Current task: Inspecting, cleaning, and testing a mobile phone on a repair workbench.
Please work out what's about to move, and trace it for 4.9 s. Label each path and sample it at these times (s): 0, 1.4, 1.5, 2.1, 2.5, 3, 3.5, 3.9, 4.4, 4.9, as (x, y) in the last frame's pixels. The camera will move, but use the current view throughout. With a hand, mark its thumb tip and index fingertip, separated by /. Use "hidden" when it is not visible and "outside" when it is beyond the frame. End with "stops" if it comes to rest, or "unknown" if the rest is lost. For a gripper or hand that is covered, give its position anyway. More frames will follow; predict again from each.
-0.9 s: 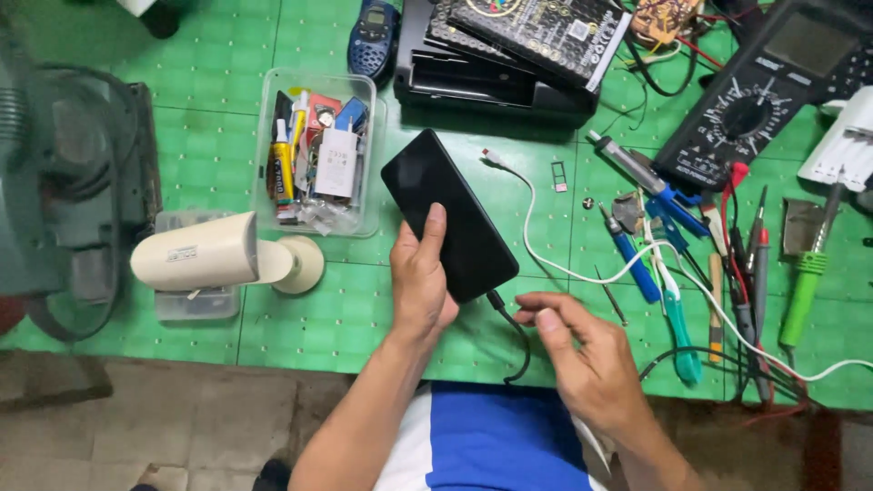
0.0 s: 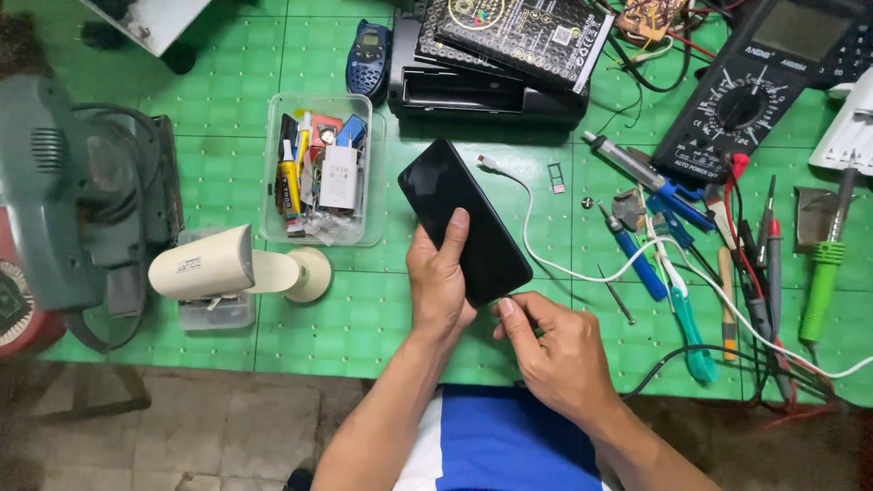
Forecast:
black smartphone: (465, 222) (416, 177) (431, 183) (432, 255) (438, 259) (466, 265) (498, 266) (478, 267) (466, 270) (461, 270)
black charging cable: (507, 308) (581, 370) (609, 377) outside (816, 180) (816, 180) (816, 180) (816, 180) hidden hidden
dark phone back cover: hidden hidden hidden hidden hidden hidden hidden (482, 267) (467, 267) (462, 267)
left hand: (460, 211)/(457, 197) (408, 173)/(380, 138) (425, 181)/(411, 150) (431, 251)/(426, 221) (440, 254)/(431, 225) (468, 262)/(464, 242) (488, 252)/(493, 245) (452, 243)/(515, 244) (426, 240)/(502, 230) (425, 246)/(492, 232)
right hand: (504, 304)/(495, 328) (569, 369)/(547, 372) (595, 374)/(568, 379) outside outside (749, 344)/(731, 331) (519, 344)/(514, 311) (477, 332)/(495, 299) (454, 351)/(479, 306) (449, 349)/(479, 282)

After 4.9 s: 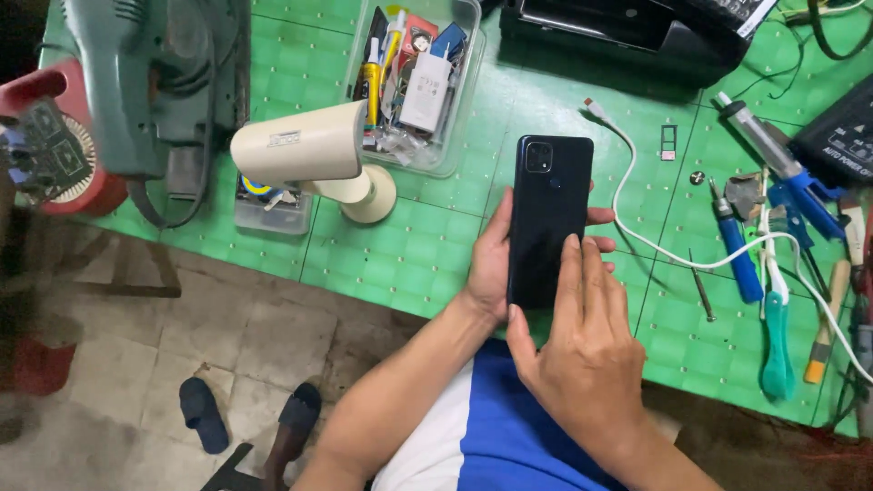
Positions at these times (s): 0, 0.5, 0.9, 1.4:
dark phone back cover: (551, 220) (549, 221) (550, 223) (601, 213)
left hand: (511, 188)/(592, 188) (513, 193)/(594, 206) (512, 194)/(593, 205) (509, 194)/(586, 198)
right hand: (518, 304)/(573, 239) (521, 311)/(560, 229) (528, 312)/(565, 228) (592, 303)/(593, 259)

